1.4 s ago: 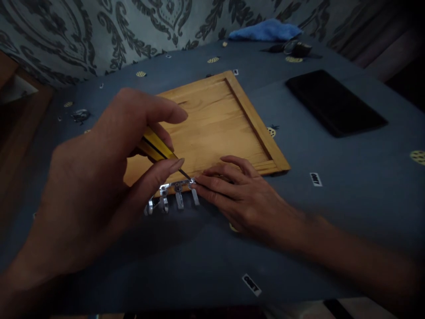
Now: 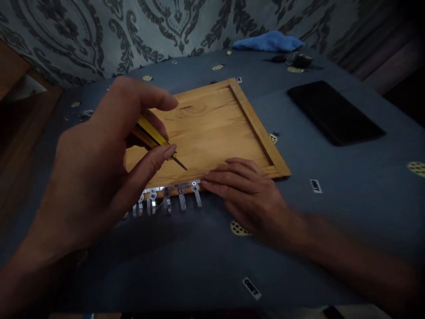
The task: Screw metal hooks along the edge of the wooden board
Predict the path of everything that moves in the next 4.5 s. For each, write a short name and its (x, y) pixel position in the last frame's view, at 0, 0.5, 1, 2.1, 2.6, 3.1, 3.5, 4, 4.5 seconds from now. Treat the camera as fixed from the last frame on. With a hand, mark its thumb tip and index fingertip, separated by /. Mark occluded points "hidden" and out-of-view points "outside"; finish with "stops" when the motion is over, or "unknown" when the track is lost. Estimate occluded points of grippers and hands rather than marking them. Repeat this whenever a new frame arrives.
yellow screwdriver: (156, 140) (161, 142) (172, 147) (166, 132) (167, 157) (173, 154) stops
left hand: (167, 147)/(177, 109) (171, 152)/(176, 113) (174, 155)/(179, 122) (146, 134)/(147, 105) (129, 154)/(137, 155) (138, 183)/(154, 180) (141, 187)/(156, 191) (141, 189)/(157, 190) (133, 181)/(148, 177)
right hand: (220, 192)/(199, 189) (226, 184)/(210, 185) (226, 178)/(208, 176) (179, 163)/(174, 160) (189, 160)/(184, 162) (190, 161)/(185, 164) stops

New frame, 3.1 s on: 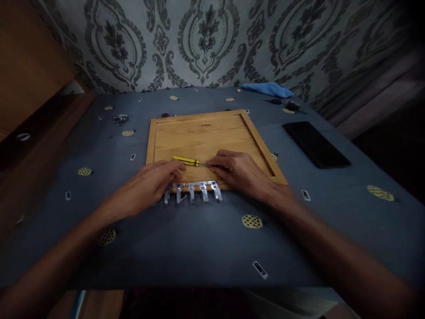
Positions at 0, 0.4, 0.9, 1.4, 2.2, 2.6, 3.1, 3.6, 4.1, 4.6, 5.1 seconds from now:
left hand: (176, 174)/(186, 175) (178, 178)/(187, 183) (178, 179)/(188, 184) (174, 172)/(182, 172) (123, 138)/(119, 132) (122, 131)/(117, 125) (120, 124)/(115, 119) unknown
right hand: (212, 166)/(205, 168) (212, 166)/(206, 168) (213, 166)/(206, 169) (212, 167)/(206, 170) (217, 163)/(208, 167) (218, 163)/(209, 163) (220, 160)/(213, 163) stops

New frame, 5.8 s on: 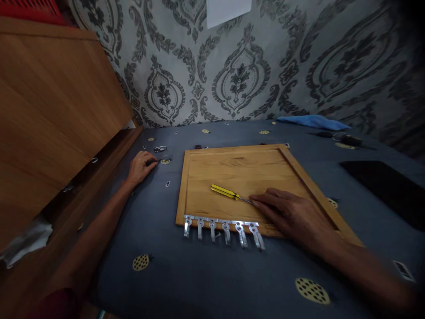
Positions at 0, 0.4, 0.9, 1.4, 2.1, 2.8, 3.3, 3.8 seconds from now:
left hand: (158, 162)/(157, 156) (151, 158)/(148, 152) (156, 149)/(153, 144) unknown

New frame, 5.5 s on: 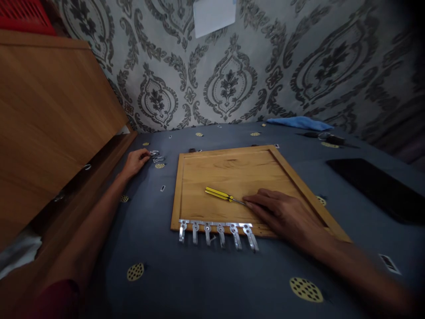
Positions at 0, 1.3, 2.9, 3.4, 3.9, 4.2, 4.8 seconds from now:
silver metal hook: hidden (155, 160) (185, 169) (213, 188) (233, 205) (245, 204) (282, 238)
left hand: (152, 157)/(151, 152) (156, 162)/(152, 157) (179, 162)/(177, 163) (211, 186)/(206, 182) (227, 199)/(223, 196) (238, 198)/(237, 195) (238, 208)/(237, 208)
right hand: (250, 200)/(243, 202) (249, 202)/(242, 204) (255, 198)/(248, 199) (251, 208)/(240, 200) (247, 216)/(237, 207) (257, 218)/(253, 217) (287, 253)/(289, 260)

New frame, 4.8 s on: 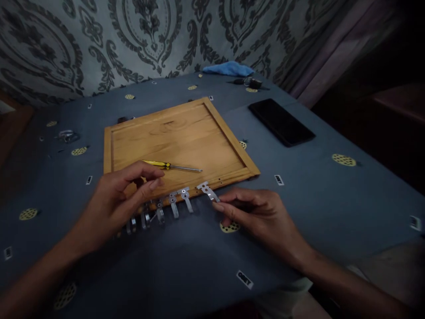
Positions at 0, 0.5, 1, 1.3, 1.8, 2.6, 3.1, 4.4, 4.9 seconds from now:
silver metal hook: (209, 192) (203, 192) stops
left hand: (160, 180)/(163, 179) (170, 188)/(174, 183) (195, 216)/(198, 179) (197, 221)/(198, 174) (197, 219)/(198, 174) (199, 208)/(199, 173) (197, 204)/(200, 173) (197, 200)/(197, 176) (198, 201)/(197, 176)
right hand: (211, 205)/(215, 209) (203, 206)/(208, 213) (202, 207)/(205, 212) (200, 207)/(204, 213) (200, 207)/(203, 213) (204, 204)/(204, 216) (205, 205)/(203, 216) (220, 204)/(203, 197) (220, 206)/(200, 199)

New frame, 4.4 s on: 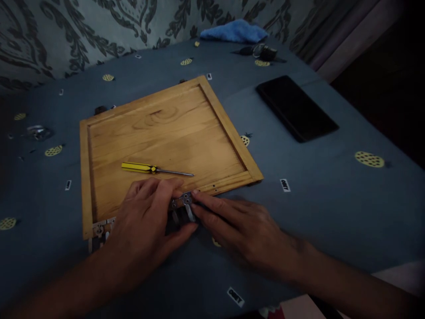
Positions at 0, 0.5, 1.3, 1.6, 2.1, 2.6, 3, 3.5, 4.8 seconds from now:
left hand: (184, 212)/(184, 187) (186, 213)/(184, 186) (187, 214)/(185, 189) (186, 220)/(183, 180) (186, 222)/(184, 182) (186, 218)/(188, 182) (187, 217)/(189, 183) (172, 211)/(166, 172) (180, 229)/(180, 192)

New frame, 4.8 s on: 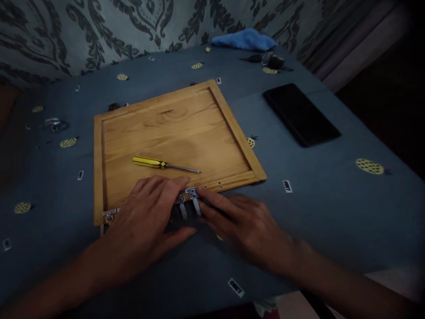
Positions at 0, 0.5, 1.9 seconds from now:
left hand: (187, 220)/(190, 185) (187, 220)/(191, 185) (194, 209)/(195, 180)

